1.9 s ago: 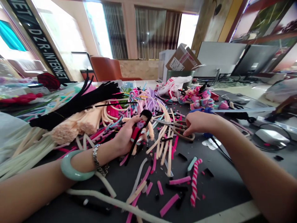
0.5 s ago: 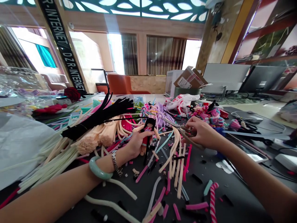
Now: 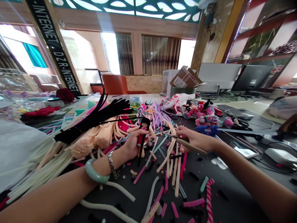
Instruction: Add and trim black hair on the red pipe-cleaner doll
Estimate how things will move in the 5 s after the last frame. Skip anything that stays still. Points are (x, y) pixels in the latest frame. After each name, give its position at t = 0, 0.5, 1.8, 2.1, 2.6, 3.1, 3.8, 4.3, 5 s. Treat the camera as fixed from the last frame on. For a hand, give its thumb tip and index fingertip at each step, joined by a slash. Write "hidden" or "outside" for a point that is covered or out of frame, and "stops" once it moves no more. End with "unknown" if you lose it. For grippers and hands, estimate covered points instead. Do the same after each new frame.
red pipe-cleaner doll with black hair: (142, 133) (147, 135) (149, 137) (148, 137) (148, 138) (148, 139) (147, 136) stops
metal scissors: (182, 142) (184, 143) (181, 142) (180, 141) (180, 142) (181, 143) (182, 136) (176, 132) (175, 130)
left hand: (148, 132)/(146, 136) (149, 136)/(147, 138) (153, 138)/(151, 139) (153, 138)/(152, 138) (154, 139)/(153, 137) (154, 139)/(153, 137) (150, 133)/(151, 132) (148, 132)/(152, 134) (150, 132)/(151, 133)
right hand: (176, 152)/(179, 143) (179, 153)/(180, 145) (183, 150)/(181, 149) (181, 150)/(181, 150) (179, 149)/(179, 151) (177, 150)/(180, 152) (184, 148)/(178, 144) (172, 141)/(177, 134) (173, 137)/(178, 130)

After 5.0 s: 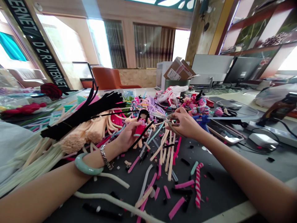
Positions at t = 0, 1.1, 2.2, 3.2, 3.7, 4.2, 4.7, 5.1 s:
red pipe-cleaner doll with black hair: (141, 127) (134, 121) (139, 127) (145, 131) stops
metal scissors: (168, 121) (171, 135) stops
blue hot glue gun: (202, 121) (202, 121) (189, 107) (182, 126) (182, 126) (182, 126) (180, 127) (184, 126)
left hand: (143, 124)/(144, 125) (145, 121)/(136, 117) (144, 122)/(144, 128) (150, 128)/(149, 131) stops
right hand: (166, 128)/(171, 121) (193, 144)/(206, 144) (183, 118)/(182, 117) (176, 134)/(182, 140) (176, 135)/(181, 140) (176, 135)/(182, 141) (176, 137)/(178, 140) (178, 137)/(177, 136)

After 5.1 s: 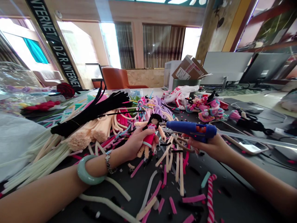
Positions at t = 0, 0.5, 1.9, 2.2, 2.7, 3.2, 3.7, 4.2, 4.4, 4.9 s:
red pipe-cleaner doll with black hair: (150, 134) (149, 134) (150, 140) (150, 139) (148, 136) (144, 131) stops
metal scissors: (180, 141) (180, 141) (180, 141) (180, 141) (180, 138) (192, 124) (187, 128) (186, 134) (186, 135) (186, 136)
blue hot glue gun: (195, 130) (208, 115) (203, 118) stops
left hand: (156, 130)/(156, 134) (153, 128)/(157, 142) (155, 135)/(157, 142) (154, 135)/(156, 140) (152, 132)/(155, 138) (149, 126)/(149, 129) (149, 127)/(149, 129) (148, 126)/(148, 133) (149, 127)/(146, 134) (149, 128)/(148, 135)
right hand: (187, 142)/(186, 141) (196, 124)/(192, 124) unknown

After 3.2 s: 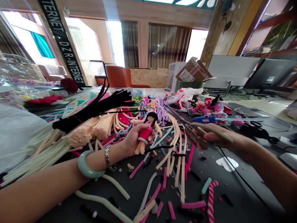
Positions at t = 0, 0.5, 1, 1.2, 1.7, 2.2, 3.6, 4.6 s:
red pipe-cleaner doll with black hair: (146, 131) (147, 132) (146, 132) (146, 133) (146, 133) (146, 133) (155, 146) (159, 151)
metal scissors: (197, 128) (192, 132) (190, 137) (190, 139) (190, 140) (190, 139) (189, 141) (189, 141)
left hand: (151, 127)/(150, 129) (151, 128)/(151, 130) (150, 127)/(150, 134) (151, 128)/(148, 135) (151, 129)/(150, 136) (151, 128)/(149, 136) (161, 142)/(160, 156) (165, 147)/(171, 143)
right hand: (201, 139)/(196, 142) (190, 144)/(189, 141) (186, 144)/(190, 145) (185, 144)/(190, 146) (185, 145)/(188, 148) (186, 144)/(189, 146) (182, 142)/(180, 129) (180, 147)/(176, 134)

